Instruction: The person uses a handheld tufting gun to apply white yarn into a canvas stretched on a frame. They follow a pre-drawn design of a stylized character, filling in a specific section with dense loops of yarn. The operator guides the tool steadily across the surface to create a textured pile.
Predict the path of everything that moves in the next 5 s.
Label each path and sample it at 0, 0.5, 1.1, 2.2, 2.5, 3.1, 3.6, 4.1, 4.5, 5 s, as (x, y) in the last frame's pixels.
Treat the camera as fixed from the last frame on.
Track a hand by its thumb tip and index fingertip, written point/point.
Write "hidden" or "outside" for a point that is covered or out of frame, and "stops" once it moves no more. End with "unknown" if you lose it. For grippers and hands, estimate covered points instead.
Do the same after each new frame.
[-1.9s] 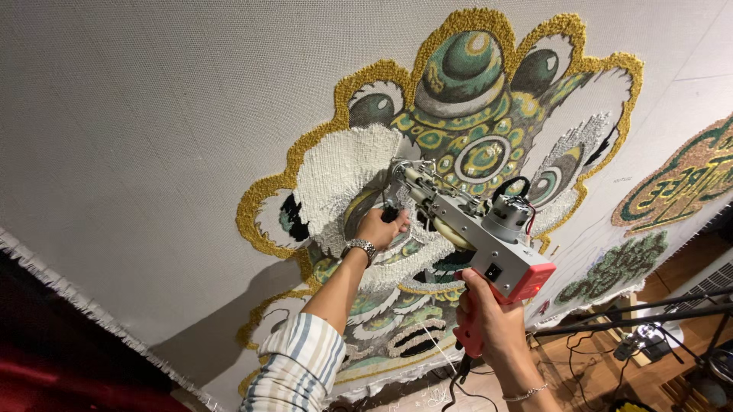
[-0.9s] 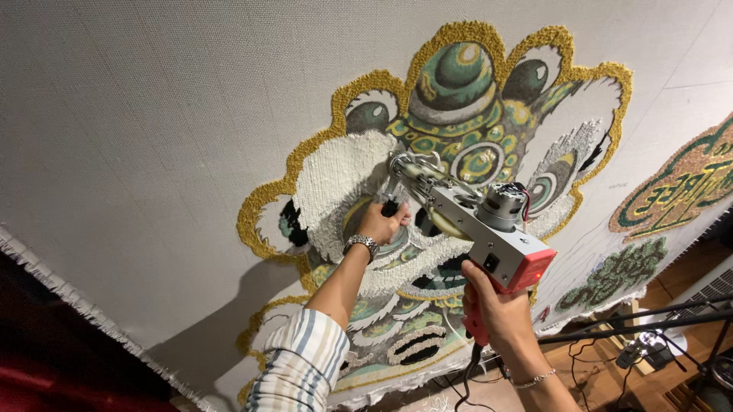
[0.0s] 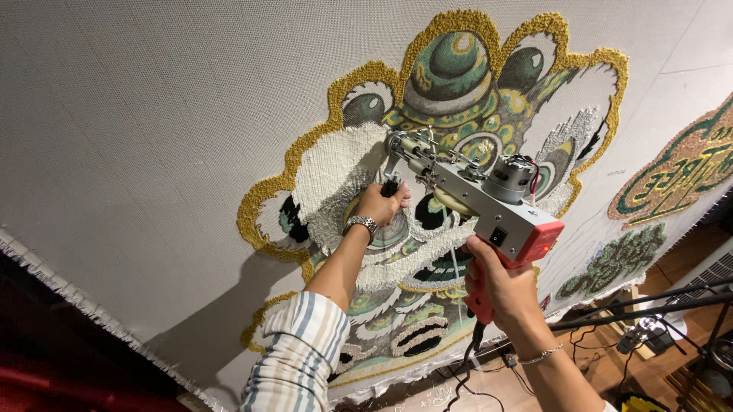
grey and red tufting gun: (486, 206) (485, 206) (472, 202) (465, 199) (468, 197) (467, 198) (470, 196) (562, 206) (602, 239) (590, 283)
left hand: (407, 184)/(407, 199) (407, 181)/(408, 196) (405, 177)/(399, 193) (403, 173)/(406, 182) (403, 168)/(408, 177) (404, 164)/(411, 170) (405, 170)/(412, 174) (473, 205)/(470, 213) (479, 218)/(466, 214) (392, 132)/(392, 114)
right hand: (472, 242)/(474, 251) (471, 239)/(471, 244) (464, 246)/(476, 227) (487, 251)/(498, 232) (488, 248)/(503, 233) (492, 248)/(500, 214) (499, 244)/(498, 214) (585, 262)/(571, 237) (622, 299)/(586, 267) (608, 347)/(587, 309)

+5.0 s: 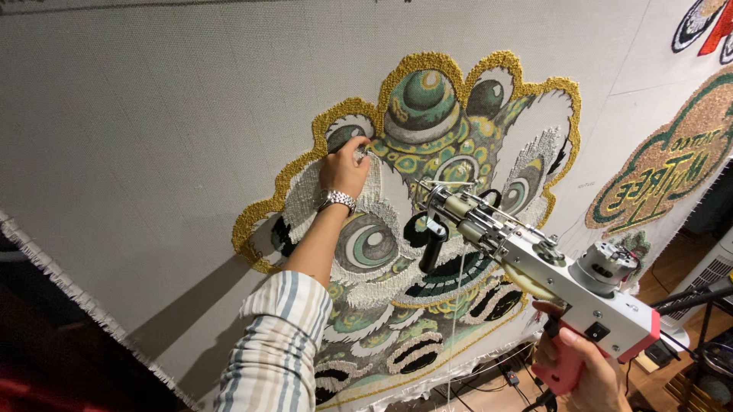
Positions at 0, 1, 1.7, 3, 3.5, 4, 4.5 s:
grey and red tufting gun: (550, 278) (538, 303) (545, 315) (540, 318) (543, 317) (538, 316) (521, 303)
left hand: (369, 156)/(367, 141) (370, 154)/(371, 152) (373, 157)/(365, 153) (444, 300)/(438, 286) (443, 319)/(438, 325) (440, 314)/(438, 315) (433, 294)/(436, 285)
right hand: (567, 334)/(551, 304) (546, 358)/(526, 338) (554, 370)/(528, 350) (571, 377)/(533, 372) (578, 369)/(543, 370) (570, 368)/(545, 368) (537, 353)/(511, 347)

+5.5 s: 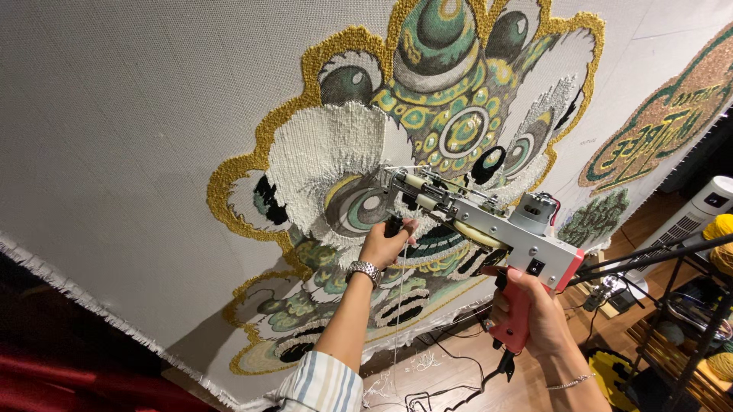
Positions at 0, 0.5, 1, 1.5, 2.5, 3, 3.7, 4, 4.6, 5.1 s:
grey and red tufting gun: (502, 231) (492, 224) (464, 214) (464, 215) (466, 207) (462, 204) (467, 197) (467, 197) (469, 191) (471, 187)
left hand: (416, 224)/(411, 227) (410, 217)/(406, 223) (398, 205)/(393, 214) (394, 199)/(383, 218) (396, 190)/(382, 212) (396, 185)/(390, 195) (398, 179)/(384, 199) (400, 177)/(382, 200) (398, 170)/(383, 192) (397, 165)/(389, 177)
right hand: (514, 273)/(490, 275) (504, 263)/(477, 265) (466, 254)/(452, 258) (463, 251)/(458, 264) (467, 243)/(461, 257) (461, 246)/(461, 253) (465, 239)/(468, 254) (464, 237)/(468, 252) (468, 233)/(469, 245) (466, 232)/(469, 242)

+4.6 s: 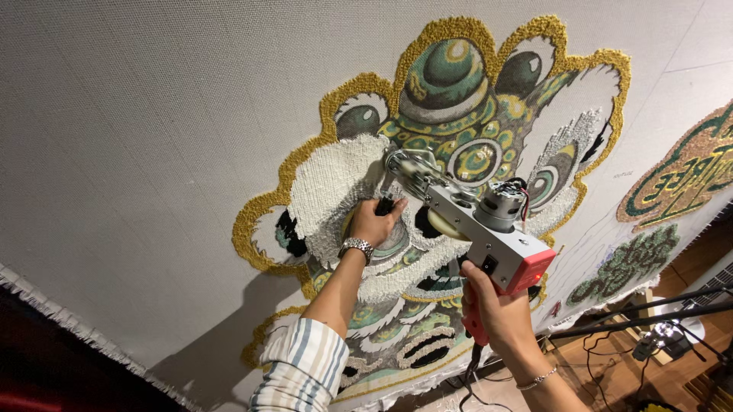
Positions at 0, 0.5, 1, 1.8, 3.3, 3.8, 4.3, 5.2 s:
grey and red tufting gun: (473, 225) (475, 222) (475, 216) (470, 214) (546, 275) (520, 267) (505, 254) (467, 254)
left hand: (407, 203)/(393, 223) (406, 198)/(399, 209) (401, 194)/(397, 198) (407, 192)/(402, 197) (458, 261)/(458, 263) (440, 265)/(436, 271) (429, 257)/(428, 263) (409, 228)/(408, 237)
right hand: (467, 267)/(470, 279) (466, 266)/(470, 276) (465, 259)/(473, 282) (465, 265)/(471, 258) (570, 334)/(537, 323) (538, 317)/(508, 313) (519, 298)/(495, 300) (462, 291)/(460, 302)

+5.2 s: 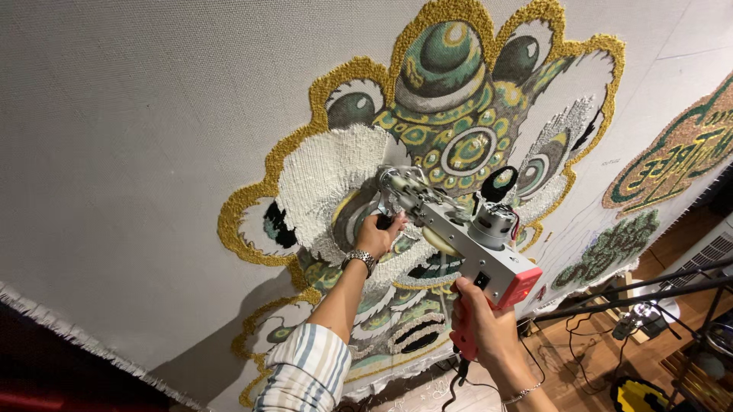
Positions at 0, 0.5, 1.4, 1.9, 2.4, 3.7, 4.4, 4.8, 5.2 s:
grey and red tufting gun: (465, 243) (469, 234) (475, 224) (477, 218) (477, 215) (550, 261) (519, 257) (505, 249) (495, 249)
left hand: (404, 218)/(403, 226) (407, 211)/(401, 222) (408, 200)/(399, 219) (405, 193)/(396, 212) (404, 188)/(400, 205) (461, 244)/(460, 242) (436, 251)/(434, 254) (429, 243)/(426, 246) (422, 242)/(419, 246)
right hand: (462, 281)/(460, 292) (466, 274)/(463, 286) (472, 265)/(471, 277) (472, 258)/(466, 273) (471, 256)/(462, 265) (577, 320)/(558, 317) (537, 305)/(506, 303) (516, 293)/(502, 296) (502, 294)/(483, 296)

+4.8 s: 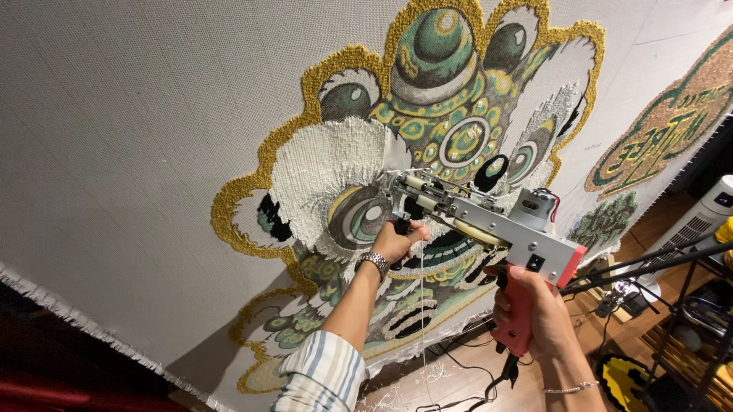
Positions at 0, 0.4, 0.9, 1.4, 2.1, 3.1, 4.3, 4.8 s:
grey and red tufting gun: (503, 229) (493, 229) (530, 248) (510, 238) (485, 228) (466, 227) (465, 217) (467, 210)
left hand: (427, 228)/(424, 231) (421, 227)/(417, 231) (441, 240)/(439, 242) (428, 236)/(424, 239) (416, 222)/(411, 227) (402, 214)/(395, 221) (403, 195)/(405, 204) (402, 191)/(404, 197)
right hand: (516, 270)/(501, 274) (503, 271)/(484, 274) (555, 292)/(533, 302) (529, 278)/(496, 281) (492, 264)/(474, 269) (469, 263)/(462, 273) (469, 258)/(470, 268) (468, 254)/(470, 263)

